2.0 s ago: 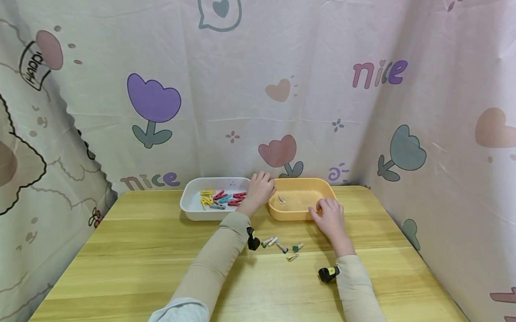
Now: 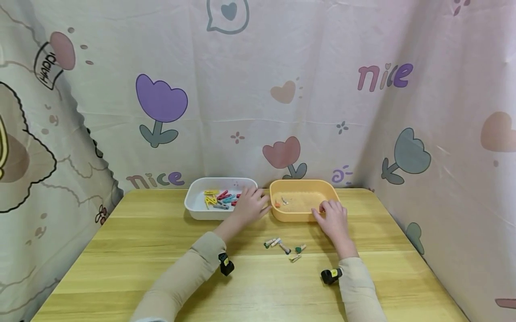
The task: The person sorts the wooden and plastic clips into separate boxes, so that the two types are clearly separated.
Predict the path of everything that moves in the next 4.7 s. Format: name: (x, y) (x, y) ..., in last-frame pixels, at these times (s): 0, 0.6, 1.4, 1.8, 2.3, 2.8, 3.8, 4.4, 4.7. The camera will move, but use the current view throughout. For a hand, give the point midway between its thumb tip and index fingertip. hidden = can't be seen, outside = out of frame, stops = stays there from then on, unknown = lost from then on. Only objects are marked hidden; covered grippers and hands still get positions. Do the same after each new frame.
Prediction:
wooden clip with dark green tip: (269, 242) (269, 242) (269, 242) (270, 241) (271, 241) (272, 240) (276, 225) (282, 210) (286, 204)
left hand: (265, 205) (264, 222) (263, 244) (263, 246) (263, 245) (264, 243) (270, 225) (276, 210) (278, 203)

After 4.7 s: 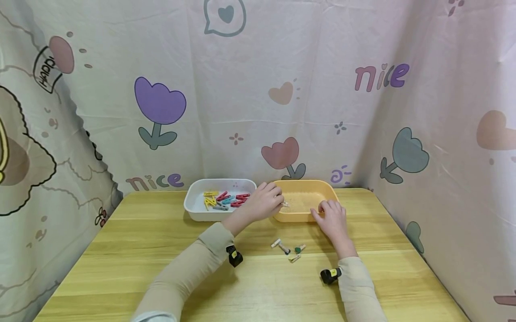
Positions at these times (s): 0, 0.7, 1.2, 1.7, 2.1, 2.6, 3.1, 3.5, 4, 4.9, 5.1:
wooden clip with dark green tip: (285, 205) (288, 193) (290, 186) (290, 185) (289, 184) (288, 200) stops
left hand: (277, 204) (282, 194) (282, 187) (283, 187) (283, 186) (285, 186) (282, 189) (278, 192) (273, 201) (269, 226) (269, 234)

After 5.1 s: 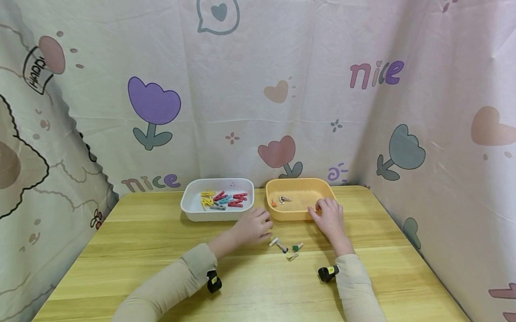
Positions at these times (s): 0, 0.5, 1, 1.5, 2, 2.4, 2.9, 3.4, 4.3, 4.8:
wooden clip with pale blue tip: (274, 241) (274, 241) (275, 242) (276, 242) (274, 232) (275, 223) (283, 211) (288, 203) (290, 193) (291, 190)
left hand: (267, 233) (268, 244) (268, 245) (267, 243) (266, 232) (268, 221) (274, 210) (279, 201) (281, 193) (283, 192)

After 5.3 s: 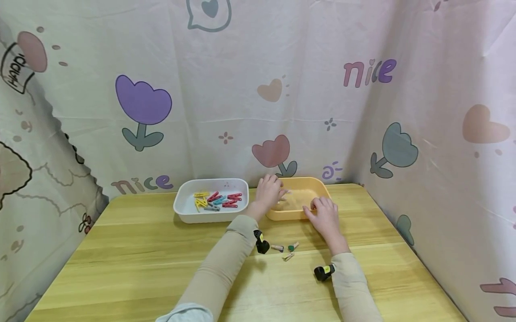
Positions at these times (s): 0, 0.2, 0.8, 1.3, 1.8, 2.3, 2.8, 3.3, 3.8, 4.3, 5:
wooden clip with pale blue tip: (286, 191) (286, 203) stops
wooden clip with navy decoration: (277, 248) (277, 248) (277, 248) (277, 248) (277, 248) (277, 248) (277, 248) (277, 248) (279, 248) (278, 248) (278, 236)
left hand: (279, 190) (279, 189) (276, 192) (270, 200) (266, 211) (264, 224) (267, 241) (269, 248) (269, 250) (269, 249) (269, 237)

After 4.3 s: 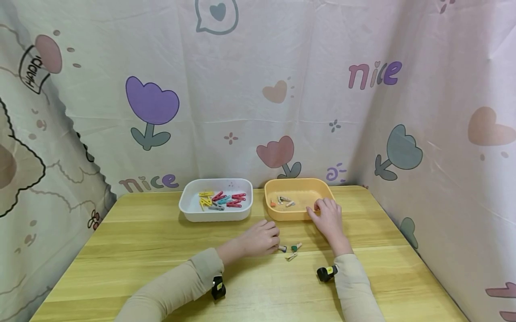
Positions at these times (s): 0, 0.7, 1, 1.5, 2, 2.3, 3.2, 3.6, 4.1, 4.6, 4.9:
wooden clip with navy decoration: (281, 248) (281, 236) (282, 227) (286, 213) (290, 202) (291, 196) (294, 187) (295, 185) (296, 192) stops
left hand: (273, 249) (272, 237) (273, 227) (277, 212) (281, 201) (282, 197) (286, 190) (287, 187) (287, 185) (287, 188) (286, 192)

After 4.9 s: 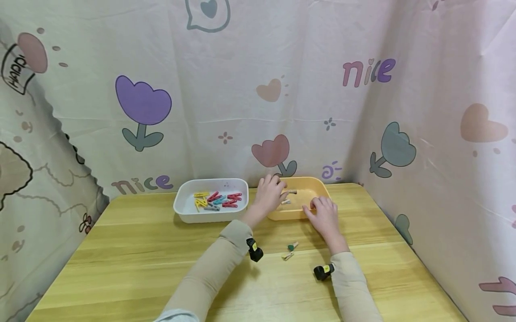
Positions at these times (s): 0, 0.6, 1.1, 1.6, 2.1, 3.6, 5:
pale wooden clip: (289, 256) (289, 256) (289, 256) (289, 256) (289, 256) (288, 247) (280, 205)
left hand: (282, 191) (280, 206) (279, 221) (280, 240) (282, 256) (278, 248) (273, 204)

